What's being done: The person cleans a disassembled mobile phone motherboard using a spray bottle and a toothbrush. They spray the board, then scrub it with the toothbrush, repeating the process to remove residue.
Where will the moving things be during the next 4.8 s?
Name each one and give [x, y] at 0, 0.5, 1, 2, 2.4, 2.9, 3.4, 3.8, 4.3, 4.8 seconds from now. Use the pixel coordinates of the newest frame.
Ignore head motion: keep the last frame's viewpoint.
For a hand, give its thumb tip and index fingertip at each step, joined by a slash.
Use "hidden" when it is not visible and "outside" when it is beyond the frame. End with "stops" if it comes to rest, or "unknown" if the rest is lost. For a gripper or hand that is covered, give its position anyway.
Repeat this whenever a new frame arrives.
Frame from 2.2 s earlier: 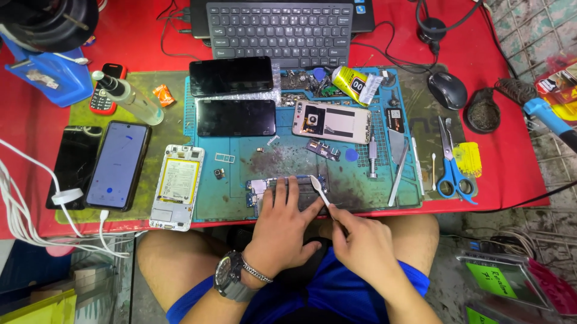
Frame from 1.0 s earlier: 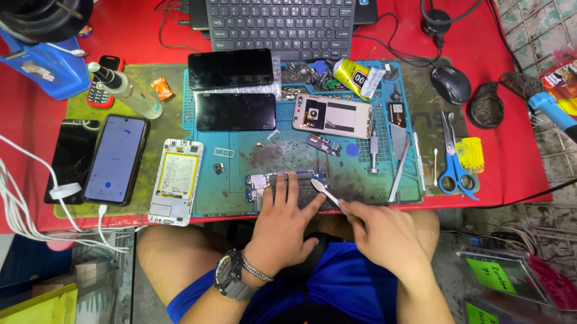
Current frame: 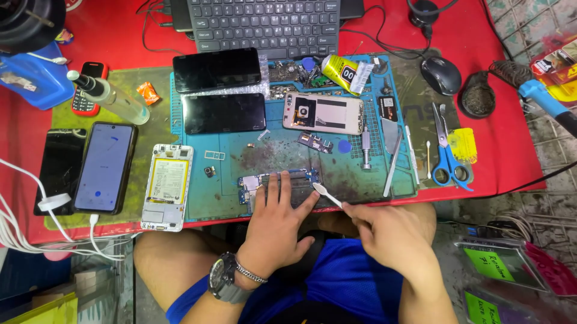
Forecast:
white and purple toothbrush: [343, 206] [334, 200] [333, 205] [330, 201] [337, 198] [335, 203] [335, 205] [328, 208] [330, 210] [331, 199]
right hand: [355, 220]/[341, 205] [345, 219]/[335, 198] [339, 224]/[333, 207] [338, 219]/[333, 202] [339, 218]/[334, 199] [341, 221]/[334, 205] [341, 221]/[335, 207] [338, 226]/[333, 212] [341, 229]/[334, 215] [342, 221]/[336, 205]

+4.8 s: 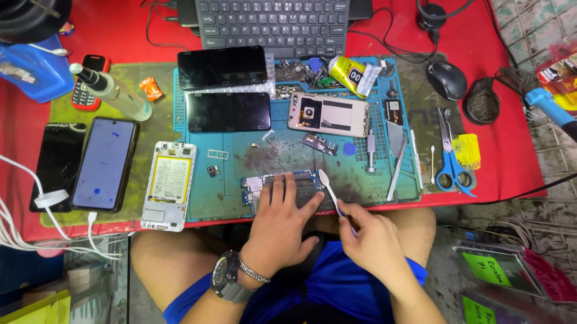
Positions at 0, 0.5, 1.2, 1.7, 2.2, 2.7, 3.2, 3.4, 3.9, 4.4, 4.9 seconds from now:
white and purple toothbrush: [335, 202] [336, 204] [336, 203] [345, 207] [344, 204] [357, 197] [346, 175] stops
left hand: [315, 242]/[321, 194] [317, 241]/[322, 194] [318, 241]/[321, 194] [318, 244]/[322, 196] [318, 243]/[321, 196] [317, 242]/[319, 198] [253, 208]/[248, 178] [252, 208]/[246, 181] [241, 192]/[245, 191] [247, 208]/[254, 205] [254, 205]/[250, 183]
right hand: [347, 224]/[341, 208] [345, 222]/[340, 209] [344, 219]/[336, 209] [351, 216]/[341, 205] [349, 216]/[339, 204] [362, 211]/[356, 198] [345, 187]/[346, 170] [346, 186]/[347, 169] [346, 187]/[347, 170] [346, 187]/[347, 170] [344, 191]/[348, 172]

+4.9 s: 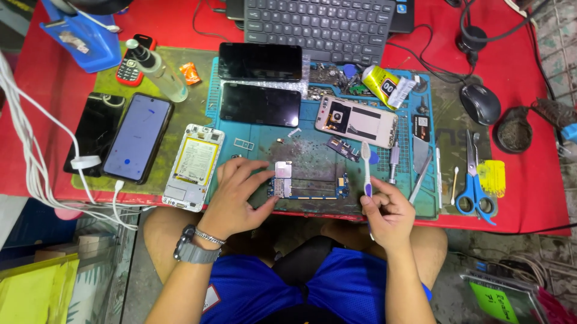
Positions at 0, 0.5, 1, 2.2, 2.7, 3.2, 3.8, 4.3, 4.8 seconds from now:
white and purple toothbrush: [368, 184] [296, 208] [290, 198] [292, 206] [290, 207] [280, 206] [293, 209] [372, 194] [411, 171]
right hand: [364, 197]/[371, 179] [304, 227]/[297, 204] [305, 222]/[293, 200] [302, 221]/[288, 201] [298, 228]/[290, 206] [281, 229]/[280, 203] [296, 238]/[293, 211] [370, 210]/[377, 199] [410, 183]/[421, 175]

